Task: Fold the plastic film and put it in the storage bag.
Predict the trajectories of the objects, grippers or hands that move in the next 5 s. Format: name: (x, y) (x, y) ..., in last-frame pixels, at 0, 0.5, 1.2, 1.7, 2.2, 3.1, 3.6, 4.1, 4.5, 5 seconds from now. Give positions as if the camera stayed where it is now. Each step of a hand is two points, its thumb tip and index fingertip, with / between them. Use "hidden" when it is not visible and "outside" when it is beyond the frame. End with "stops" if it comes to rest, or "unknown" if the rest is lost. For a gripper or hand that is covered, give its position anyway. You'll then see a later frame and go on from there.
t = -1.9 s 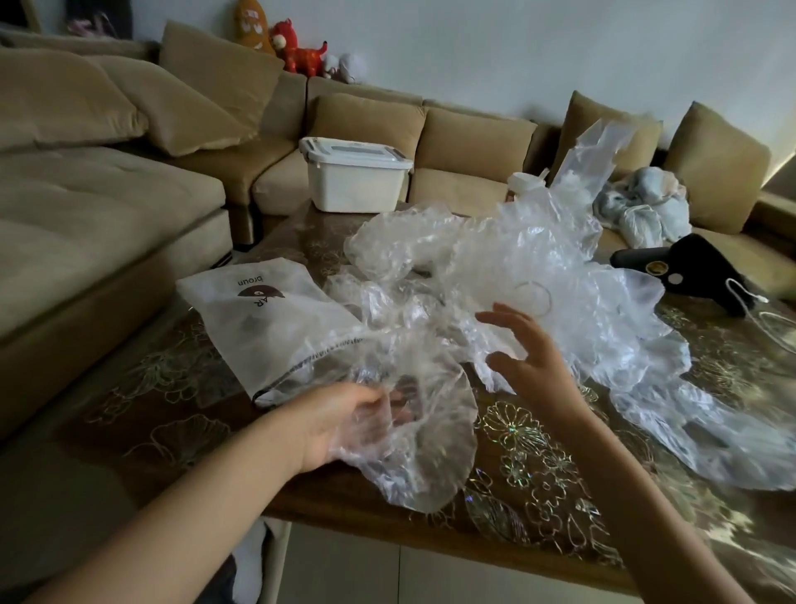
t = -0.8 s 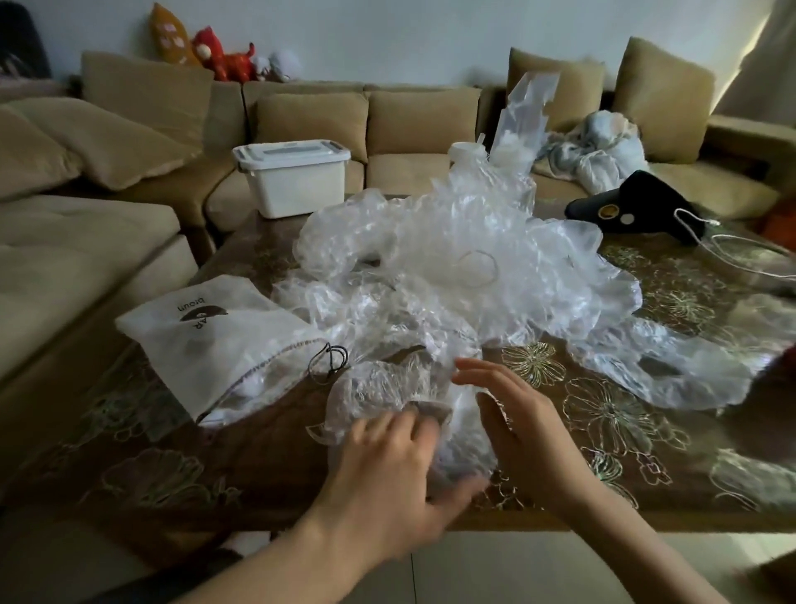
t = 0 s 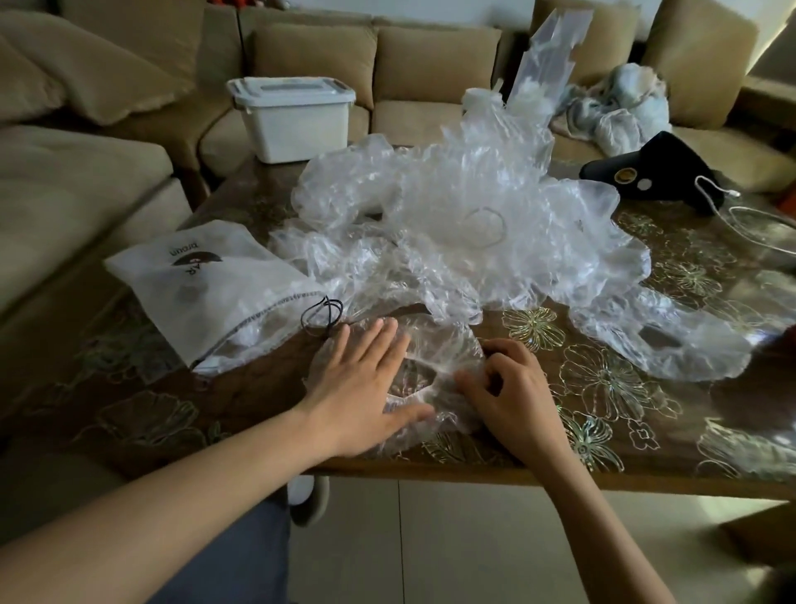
clear plastic film cover: (410, 380) (409, 384) (406, 388) (406, 367) (404, 370) (401, 369) (421, 354) (405, 364) (413, 370) (425, 373)
left hand: (432, 395)/(409, 321) (437, 408)/(402, 323) (399, 473)/(392, 436) (400, 422)/(390, 380) (353, 376)/(361, 391) (352, 336)/(335, 359) (398, 315)/(383, 303) (399, 363)/(380, 317) (396, 336)/(384, 343) (407, 355)/(401, 357)
right hand: (456, 374)/(483, 393) (418, 370)/(421, 322) (448, 455)/(448, 412) (465, 384)/(462, 373) (464, 386)/(461, 394) (445, 333)/(467, 358) (450, 320)/(447, 306) (410, 393)/(418, 328) (428, 357)/(425, 334) (461, 430)/(441, 455)

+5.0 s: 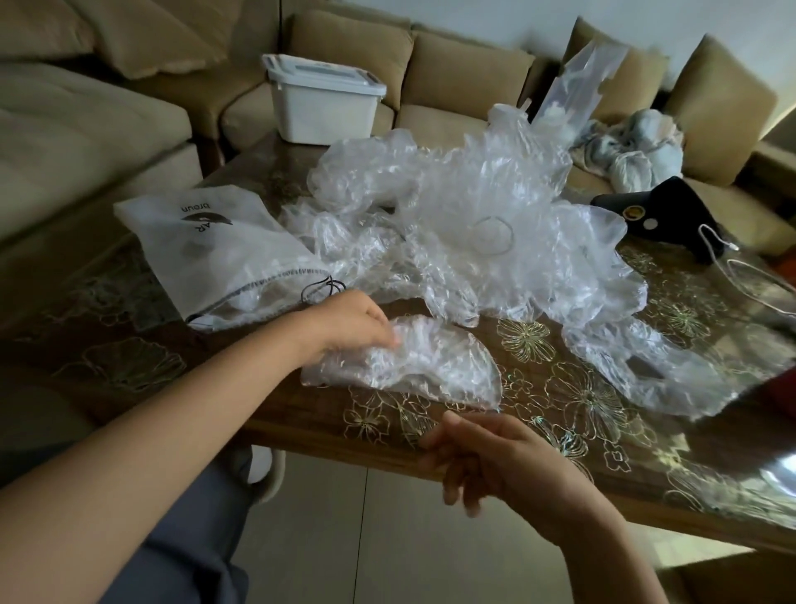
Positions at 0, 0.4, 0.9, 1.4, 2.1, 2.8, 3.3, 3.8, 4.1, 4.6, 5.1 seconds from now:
clear plastic film cover: (417, 364) (429, 366) (412, 372) (434, 370) (410, 344) (399, 311) (406, 311) (355, 285) (359, 298) (327, 319) (285, 319)
left hand: (402, 343)/(395, 344) (419, 364)/(418, 359) (410, 323)/(410, 321) (397, 283)/(418, 316) (426, 323)/(429, 331) (434, 333)/(431, 331) (402, 326)/(418, 316) (337, 223)/(376, 268) (348, 281)/(339, 270) (307, 251)/(302, 255) (254, 247)/(257, 209)
right hand: (445, 420)/(421, 443) (453, 313)/(406, 327) (418, 329)/(420, 369) (439, 329)/(426, 327) (453, 414)/(413, 316) (413, 332)/(417, 346) (412, 330)/(412, 320) (393, 304)/(385, 306) (379, 292)/(358, 269) (322, 305)/(327, 303) (287, 309)/(267, 301)

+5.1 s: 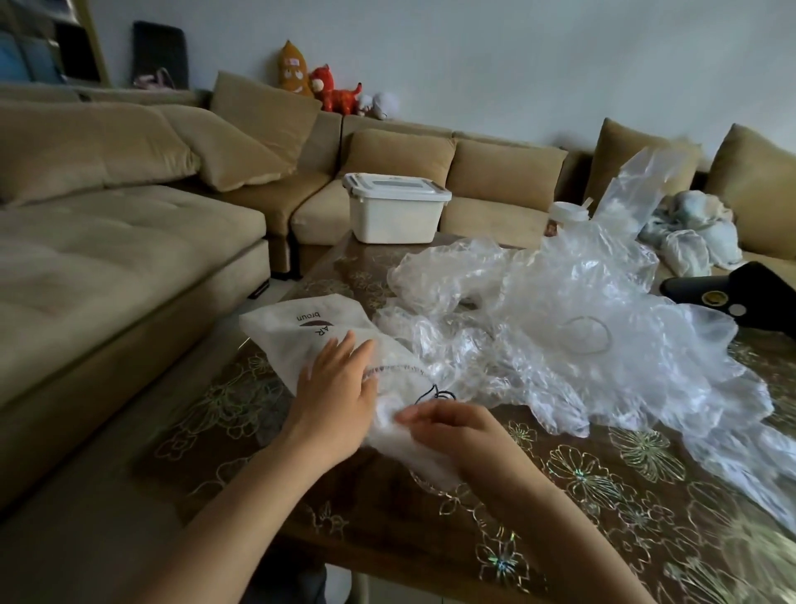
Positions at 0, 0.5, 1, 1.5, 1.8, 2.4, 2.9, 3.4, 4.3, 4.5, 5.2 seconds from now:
clear plastic film cover: hidden hidden (522, 382) (522, 382) (591, 457) (577, 491) (549, 476) (549, 477) (548, 524) (540, 520) (572, 546)
left hand: (372, 362)/(370, 324) (369, 364)/(372, 329) (398, 429)/(369, 382) (512, 403)/(486, 332) (555, 373)/(490, 354) (501, 373)/(488, 390) (466, 375)/(454, 381) (493, 382)/(494, 419) (516, 455)/(528, 433) (508, 494)/(509, 471) (544, 486)/(513, 504)
right hand: (410, 430)/(394, 424) (370, 404)/(373, 411) (500, 437)/(492, 410) (562, 395)/(552, 382) (635, 411)/(627, 376) (603, 421)/(607, 430) (581, 444)/(568, 451) (587, 454)/(565, 471) (558, 477)/(543, 456) (548, 493)/(553, 479) (589, 496)/(583, 518)

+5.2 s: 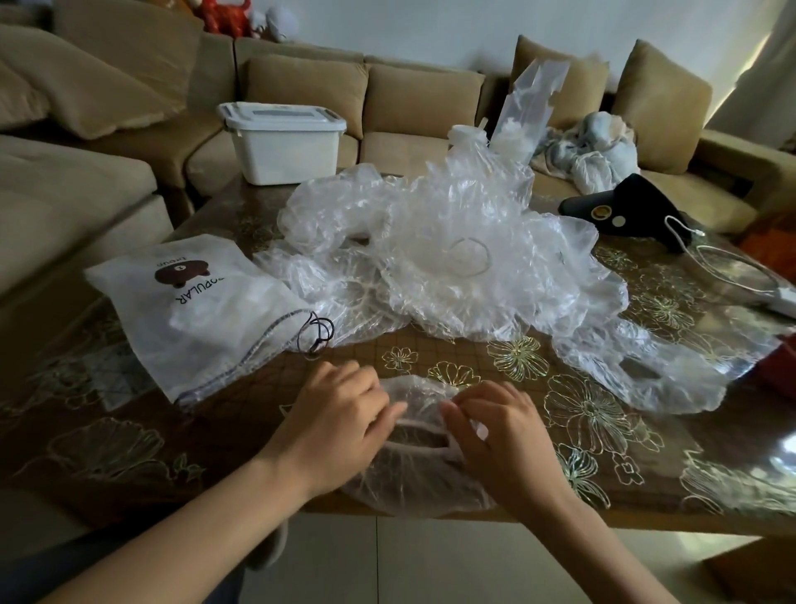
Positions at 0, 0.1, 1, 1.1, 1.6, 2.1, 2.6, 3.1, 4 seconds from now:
clear plastic film cover: (417, 446) (418, 442) (406, 438) (406, 435) (408, 404) (413, 401) (414, 452) (376, 402) (343, 381)
left hand: (403, 398)/(382, 420) (400, 372)/(396, 383) (363, 509)/(374, 457) (364, 495)/(376, 463) (353, 370)/(348, 393) (357, 351)/(336, 365) (387, 344)/(376, 353) (361, 331)/(362, 328) (369, 356)/(370, 359)
right hand: (446, 399)/(448, 420) (443, 377)/(442, 377) (438, 524)/(433, 462) (450, 493)/(440, 460) (462, 384)/(474, 413) (479, 377)/(491, 377) (381, 407)/(368, 401) (380, 340)/(365, 334) (355, 434)/(329, 370)

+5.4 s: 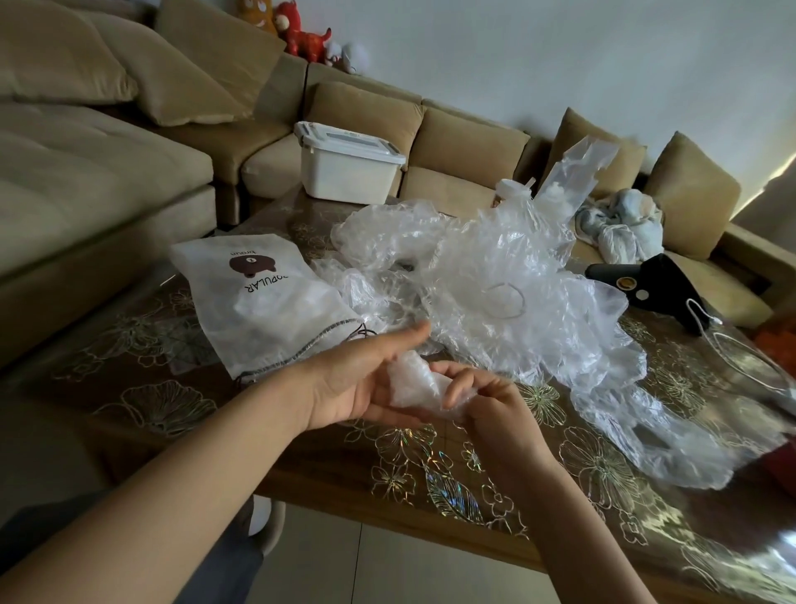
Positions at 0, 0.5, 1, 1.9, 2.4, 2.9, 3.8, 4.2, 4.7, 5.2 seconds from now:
clear plastic film cover: (420, 386) (390, 382) (368, 373) (293, 350) hidden hidden hidden hidden hidden hidden
clear plastic film cover: hidden hidden hidden hidden hidden hidden (465, 384) (427, 396) (422, 398) (424, 424)
white drawstring storage bag with bear print: (261, 301) (261, 301) (264, 294) (257, 291) (254, 296) (250, 305) stops
left hand: (436, 340)/(440, 378) (376, 381)/(388, 347) (304, 349)/(293, 317) (267, 302)/(263, 307) (280, 325)/(285, 309) (292, 371)/(294, 329) (446, 319)/(425, 329) (377, 320)/(366, 353) (351, 340)/(346, 361) (409, 385)/(420, 347)
right hand: (452, 418)/(451, 416) (409, 362)/(399, 354) (372, 371)/(373, 357) (299, 350)/(296, 338) (282, 335)/(274, 352) (388, 359)/(382, 330) (498, 305)/(465, 325) (484, 367)/(479, 376) (476, 375)/(483, 377) (431, 399)/(431, 372)

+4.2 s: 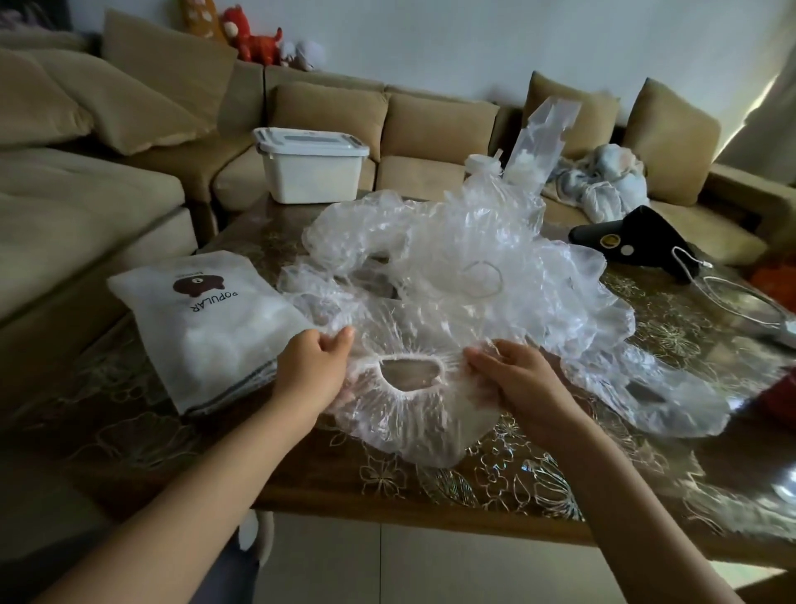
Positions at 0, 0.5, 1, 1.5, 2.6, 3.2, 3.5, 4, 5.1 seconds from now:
clear plastic film cover: (410, 389) (407, 392) (411, 417) (410, 420) (416, 401) (405, 405) (412, 404) (402, 397) (379, 416)
left hand: (348, 320)/(342, 355) (326, 345)/(326, 366) (391, 381)/(398, 340) (387, 397)/(375, 342) (363, 403)/(368, 410) (354, 367)/(331, 370) (358, 367)/(336, 384) (363, 325)/(381, 337) (312, 306)/(323, 316)
right hand: (464, 351)/(461, 360) (459, 360)/(466, 361) (414, 391)/(413, 364) (448, 426)/(455, 363) (466, 426)/(472, 433) (459, 375)/(478, 392) (470, 375)/(485, 383) (399, 372)/(377, 346) (362, 432)/(362, 426)

